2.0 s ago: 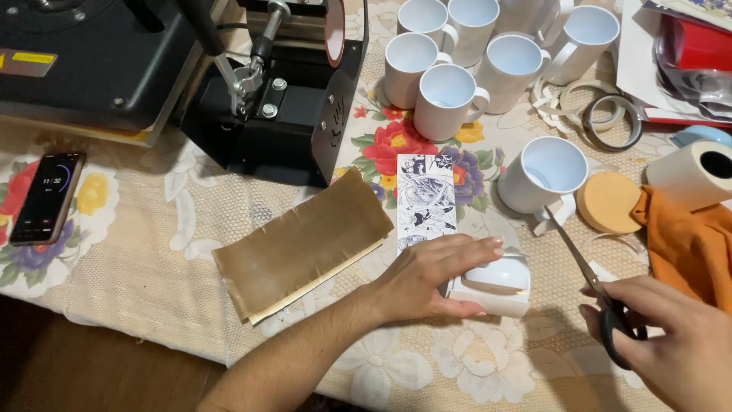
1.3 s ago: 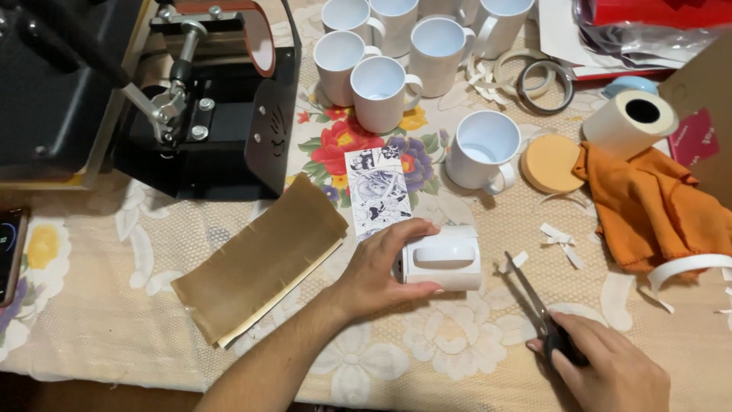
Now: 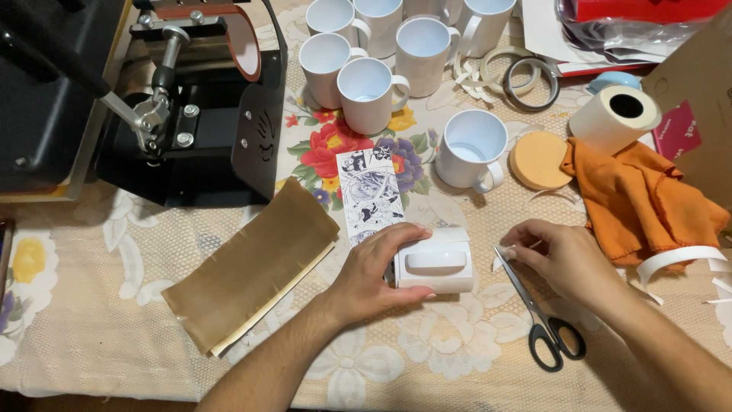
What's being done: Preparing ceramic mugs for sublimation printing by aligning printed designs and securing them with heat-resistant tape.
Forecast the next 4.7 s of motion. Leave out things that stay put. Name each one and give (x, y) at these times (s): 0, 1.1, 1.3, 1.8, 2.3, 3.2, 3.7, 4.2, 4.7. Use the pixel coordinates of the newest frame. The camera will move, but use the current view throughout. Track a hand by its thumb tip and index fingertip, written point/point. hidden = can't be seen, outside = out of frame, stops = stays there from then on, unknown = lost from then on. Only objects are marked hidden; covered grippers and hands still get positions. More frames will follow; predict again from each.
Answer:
white mug wrapped in paper: (435, 262) (435, 267) (438, 261) (438, 275) (433, 266) (355, 242) (358, 252) (356, 246) (371, 248)
small piece of white tape: (508, 251) (461, 226) (479, 205) (505, 204) (541, 202) (447, 194) (456, 189) hidden hidden
left hand: (430, 295)/(424, 232) (442, 312)/(430, 285) (443, 344)/(417, 276) (424, 300)/(453, 228) (429, 289)/(446, 222) (401, 278)/(387, 225) (400, 292)/(384, 232) (393, 284)/(386, 223) (397, 293)/(394, 227)
right hand: (505, 253)/(505, 246) (454, 265)/(447, 268) (464, 269)/(459, 268) (465, 303)/(458, 286) (486, 300)/(568, 226) (423, 272)/(468, 191) (427, 250)/(458, 196) (410, 323)/(407, 274) (425, 330)/(424, 267)

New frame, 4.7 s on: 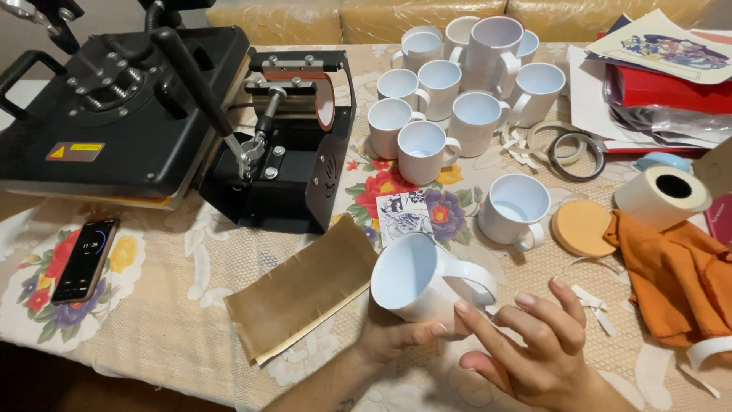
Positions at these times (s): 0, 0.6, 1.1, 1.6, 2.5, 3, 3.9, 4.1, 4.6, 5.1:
white mug wrapped in paper: (421, 282) (419, 209) (515, 176) (519, 170) (510, 172) stops
white ceramic mug: (515, 209) (520, 205) (597, 231) (532, 240) stops
clump of white tape strips: (594, 307) (594, 307) (594, 307) (594, 307) (594, 307) (594, 307) (610, 328) (592, 370) (558, 344) (534, 325)
small piece of white tape: hidden (532, 317) (532, 317) (532, 317) (543, 321) (550, 323) (649, 291) (634, 321) (540, 300) (541, 279)
left hand: (439, 328)/(439, 269) (446, 234)/(371, 157) (527, 201)/(519, 122) (518, 178)/(527, 127) (547, 320)/(534, 320) (563, 347)/(572, 326) (528, 367)/(519, 363) (547, 368)/(540, 318) (538, 340)/(528, 328) (523, 354)/(511, 327)
right hand: (462, 365)/(466, 307) (551, 224)/(541, 234) (651, 261)/(636, 280) (573, 260)/(561, 279) (641, 250)/(635, 250) (558, 326)/(551, 319) (617, 341)/(651, 291) (604, 383)/(639, 322) (571, 357)/(544, 306) (551, 340)/(548, 287)

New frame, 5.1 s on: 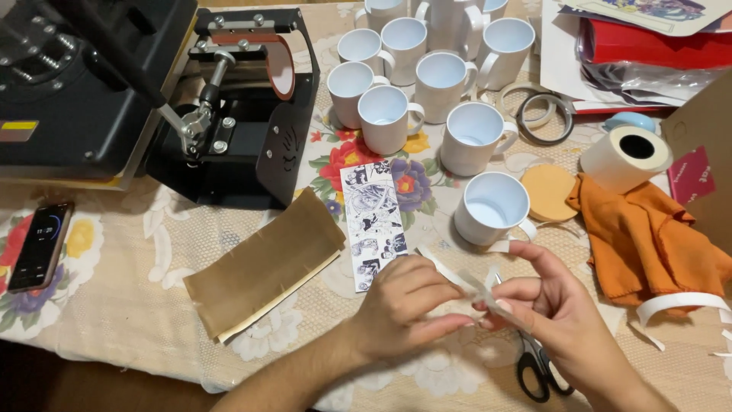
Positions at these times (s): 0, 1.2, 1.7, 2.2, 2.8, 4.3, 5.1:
clump of white tape strips: (485, 293) (481, 298) (536, 301) (591, 303) hidden (573, 274) (573, 274)
small piece of white tape: (499, 246) (579, 277) outside (705, 325) (706, 323) (701, 339) (626, 328)
strip of white tape: hidden (558, 285) (630, 302) (625, 330) (622, 318) (596, 355) (496, 315)
left hand: (470, 322)/(461, 296) (464, 297)/(465, 287) (539, 310)/(544, 269) (582, 305)/(594, 283) (558, 275)/(597, 243) (553, 300)/(563, 320) (486, 315)/(485, 311)
right hand: (501, 306)/(503, 254) (531, 316)/(602, 281) (665, 318)/outside (666, 354)/(709, 332) (641, 337)/(709, 330) (624, 367)/(724, 355) (530, 371)/(558, 322)

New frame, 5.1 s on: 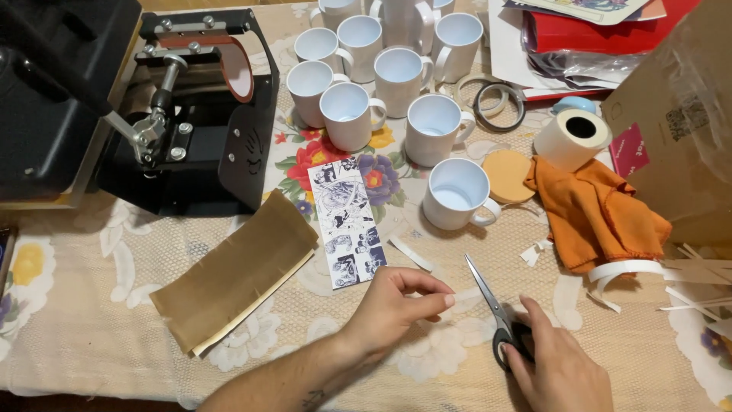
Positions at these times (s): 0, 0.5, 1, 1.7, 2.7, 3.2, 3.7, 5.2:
black-handled scissors: (503, 323) (515, 339) (498, 351) (497, 347) (517, 319) (489, 348) stops
small piece of white tape: (582, 297) (552, 296) (515, 299) (523, 293) (544, 282) (542, 297) (582, 294) (528, 259)
strip of white tape: (465, 298) (459, 278) (448, 290) (449, 280) (451, 285) (459, 322) hidden (442, 295)
left hand: (456, 299)/(455, 294) (442, 292)/(446, 277) (447, 304)/(448, 292) (448, 299)/(451, 274) (442, 300)/(446, 288) (444, 326)/(445, 321) (411, 328)/(398, 269) (408, 320)/(398, 249)
right hand: (503, 348)/(525, 299) (492, 381)/(558, 300) (488, 389)/(521, 301) (482, 371)/(526, 292) (524, 351)/(542, 281) (469, 332)/(537, 299) (499, 322)/(584, 294) (459, 303)/(533, 266)

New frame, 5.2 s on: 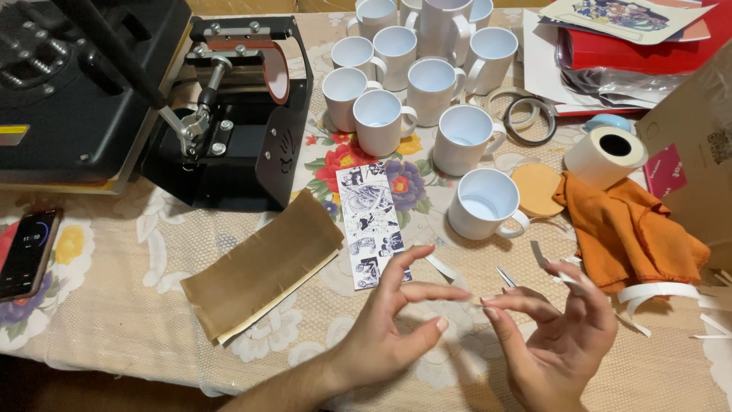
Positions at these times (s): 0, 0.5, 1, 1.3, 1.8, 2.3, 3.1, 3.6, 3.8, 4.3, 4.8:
white ceramic mug: (484, 204) (484, 204) (483, 204) (470, 200) (497, 246) (477, 269) (412, 261) (406, 226) (391, 231) (409, 271) (418, 262)
printed manga design strip: (373, 224) (378, 226) (363, 207) (348, 208) (364, 254) (388, 271) (397, 262) (407, 230) (391, 236) (431, 279) (419, 253)
small piece of white tape: (568, 272) (617, 173) (617, 164) (638, 129) hidden hidden hidden (492, 121) (454, 138) (507, 169) (489, 185)
strip of white tape: (477, 302) hidden hidden hidden hidden hidden hidden hidden hidden hidden (494, 201)
left hand: (443, 325)/(434, 253) (373, 202)/(372, 165) (341, 165)/(322, 169) (306, 201)/(304, 193) (390, 206)/(397, 192) (383, 261)/(376, 222) (383, 260)/(393, 250) (402, 243)/(399, 196) (391, 242)/(398, 199) (383, 260)/(421, 239) (406, 246)/(419, 223)
right hand: (492, 312)/(575, 279) (508, 228)/(541, 196) (514, 215)/(561, 181) (511, 190)/(588, 147) (581, 237)/(621, 184) (541, 261)/(638, 204) (426, 242)/(464, 178) (433, 213)/(487, 142) (411, 219)/(454, 157) (475, 278)/(515, 209) (446, 281)/(494, 201)

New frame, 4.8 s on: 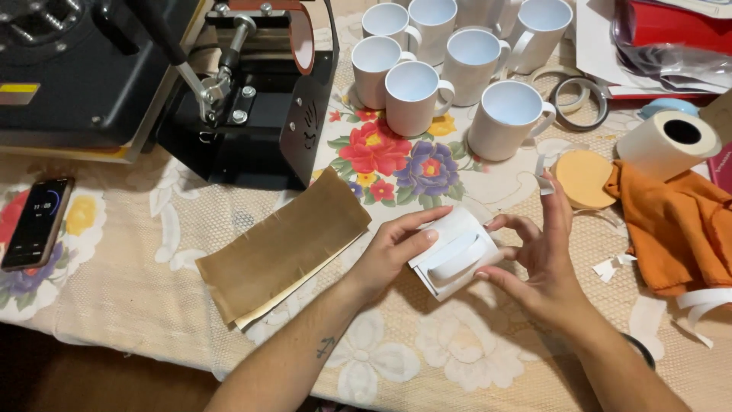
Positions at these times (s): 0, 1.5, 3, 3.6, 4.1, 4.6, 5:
printed manga design strip: (453, 243) (463, 245) (469, 247) (454, 245) (460, 244) (455, 249) (453, 248)
small piece of white tape: (541, 168) (561, 224) (532, 238) (534, 206) (536, 198) (501, 197) (518, 192)
strip of white tape: (546, 187) (537, 266) (524, 284) (518, 242) (540, 239) (532, 221) (555, 220)
left hand: (436, 234)/(450, 210) (449, 294)/(461, 242) (453, 295)/(462, 246) (440, 295)/(450, 232) (443, 292)/(458, 241) stops
right hand: (480, 275)/(548, 186) (465, 307)/(548, 268) (480, 285)/(530, 289) (463, 293)/(527, 253) (475, 288)/(543, 237) (452, 284)/(512, 215) (458, 276)/(553, 226)

